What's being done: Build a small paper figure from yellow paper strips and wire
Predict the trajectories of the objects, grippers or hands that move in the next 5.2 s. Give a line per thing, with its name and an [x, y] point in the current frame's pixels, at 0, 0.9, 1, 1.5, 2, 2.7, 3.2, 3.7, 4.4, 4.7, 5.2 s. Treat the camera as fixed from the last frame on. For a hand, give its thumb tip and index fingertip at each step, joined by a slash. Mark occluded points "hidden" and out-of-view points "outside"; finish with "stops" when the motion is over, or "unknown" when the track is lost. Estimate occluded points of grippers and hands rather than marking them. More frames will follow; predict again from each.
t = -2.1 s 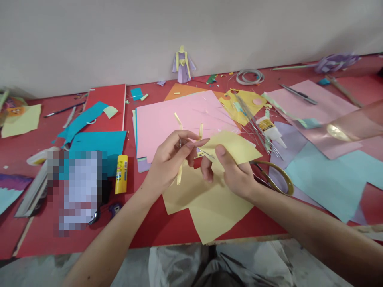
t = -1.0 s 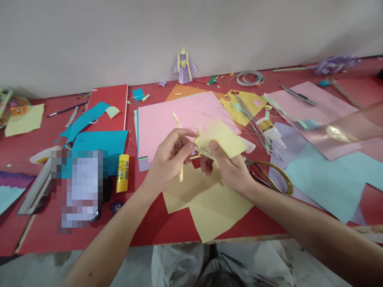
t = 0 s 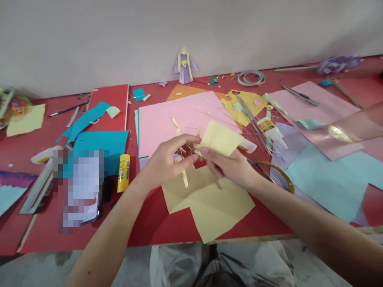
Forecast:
small yellow paper piece: [220, 139] [217, 143] [217, 143] [218, 142] [210, 140] [207, 139] [207, 145] [207, 145] [205, 153] stops
wire figure wrapped in yellow paper strips: [181, 152] [181, 151] [180, 151] [179, 150] [175, 146] [175, 146] [176, 146] [177, 146] [179, 149] stops
left hand: [198, 156]/[203, 145] [198, 150]/[197, 151] [198, 151]/[197, 151] [197, 152]/[198, 148] [192, 146]/[192, 144] [191, 145]/[194, 143] [191, 147]/[194, 148] [192, 147]/[195, 148] [190, 150]/[195, 150] stops
right hand: [201, 147]/[216, 170] [199, 150]/[204, 164] [199, 150]/[203, 164] [200, 149]/[210, 167] [196, 159]/[202, 165] [198, 155]/[209, 166] [196, 155]/[205, 166] [196, 156]/[203, 166] [198, 158]/[203, 167] [196, 157]/[205, 169] [196, 162]/[202, 168]

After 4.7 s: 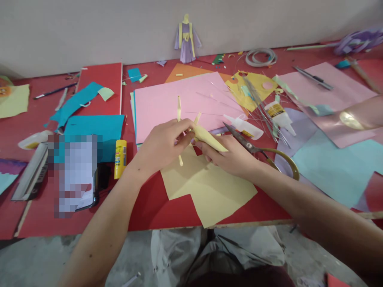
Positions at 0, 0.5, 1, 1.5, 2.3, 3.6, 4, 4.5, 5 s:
small yellow paper piece: [208, 139] [209, 141] [208, 142] [208, 143] [209, 142] [204, 145] [204, 146] [206, 148] [211, 148]
right hand: [198, 143]/[207, 155] [198, 148]/[204, 155] [199, 148]/[205, 155] [199, 147]/[203, 154] [202, 149]/[207, 155] [199, 152]/[201, 149] [200, 153]/[201, 150] [200, 153]/[200, 148] [200, 148]/[200, 151]

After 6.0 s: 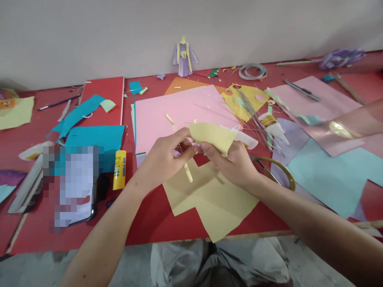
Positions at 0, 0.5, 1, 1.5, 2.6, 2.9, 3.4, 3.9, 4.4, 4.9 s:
small yellow paper piece: [212, 136] [209, 138] [218, 132] [219, 132] [217, 137] [218, 138] [217, 137] [217, 137] [216, 137] [215, 141]
left hand: [197, 149]/[192, 149] [194, 143]/[193, 147] [194, 145]/[198, 140] [196, 141]/[198, 135] [195, 143]/[198, 140] [197, 145]/[199, 140] [194, 143]/[196, 139] [194, 143]/[196, 139] [192, 143]/[195, 141] [191, 144]/[195, 144]
right hand: [202, 144]/[203, 155] [198, 148]/[202, 157] [202, 142]/[219, 169] [202, 144]/[216, 170] [196, 152]/[205, 162] [196, 150]/[208, 162] [198, 147]/[212, 168] [198, 147]/[212, 168] [199, 145]/[205, 162] [196, 147]/[208, 166]

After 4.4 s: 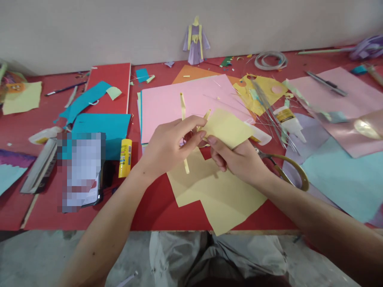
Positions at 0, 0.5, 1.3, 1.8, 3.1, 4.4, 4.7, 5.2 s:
small yellow paper piece: [228, 128] [227, 133] [220, 143] [215, 148] stops
wire figure wrapped in yellow paper strips: [184, 136] [185, 136] [187, 139] [190, 142] stops
left hand: [201, 134]/[205, 132] [201, 135]/[205, 135] [202, 138]/[207, 137] [203, 142]/[207, 139] [201, 143]/[204, 141] [201, 143]/[203, 140] stops
right hand: [209, 136]/[214, 155] [206, 139]/[216, 159] [199, 151]/[209, 163] [197, 155]/[209, 164] [197, 156]/[204, 162] stops

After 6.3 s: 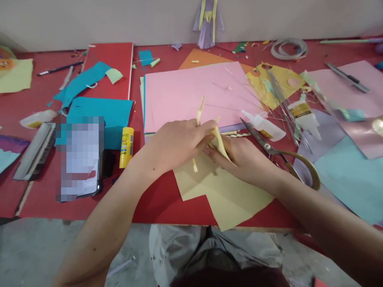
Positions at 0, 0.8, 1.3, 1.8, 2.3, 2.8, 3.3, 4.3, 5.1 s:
small yellow paper piece: [220, 143] [220, 143] [220, 144] [221, 146] [223, 150] [247, 138] [260, 121] [251, 118] [247, 120]
wire figure wrapped in yellow paper strips: [197, 137] [197, 137] [197, 138] [197, 139] [199, 141] [203, 138] [205, 139] [202, 135] [198, 132]
left hand: [209, 136]/[212, 128] [209, 137]/[212, 129] [209, 137]/[213, 126] [208, 141]/[213, 129] [198, 143]/[217, 126] [216, 133]/[234, 115] [222, 135]/[251, 116] [220, 135]/[241, 96] [217, 126]/[229, 85]
right hand: [206, 150]/[214, 156] [206, 149]/[211, 155] [207, 150]/[212, 155] [207, 151]/[212, 155] [210, 153]/[214, 155] [216, 142]/[227, 158] [227, 134]/[222, 154] [226, 128]/[221, 148] [225, 130]/[230, 154]

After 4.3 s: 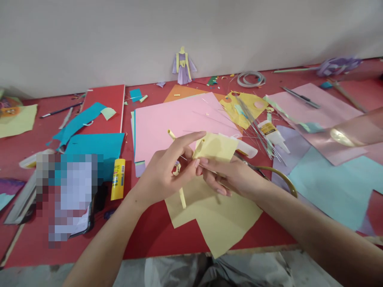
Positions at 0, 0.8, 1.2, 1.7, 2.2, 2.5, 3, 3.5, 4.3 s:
small yellow paper piece: [217, 148] [214, 149] [215, 146] [208, 143] [205, 135] [205, 137] [214, 146] [212, 144] [217, 153]
wire figure wrapped in yellow paper strips: [179, 166] [176, 163] [178, 165] [173, 157] [174, 157] [174, 157] [177, 164] [178, 163] [180, 166]
left hand: [196, 163]/[204, 133] [192, 156]/[195, 125] [195, 159]/[199, 128] [189, 148]/[189, 124] [189, 148]/[191, 128] [188, 149]/[191, 127] [193, 159]/[200, 135] [193, 157]/[197, 133] [195, 161]/[204, 146]
right hand: [199, 157]/[198, 174] [199, 159]/[208, 178] [199, 153]/[203, 170] [202, 164]/[205, 177] [209, 150]/[200, 167] [205, 154]/[199, 171] [197, 164]/[209, 182] [197, 161]/[207, 178] [188, 174]/[201, 184]

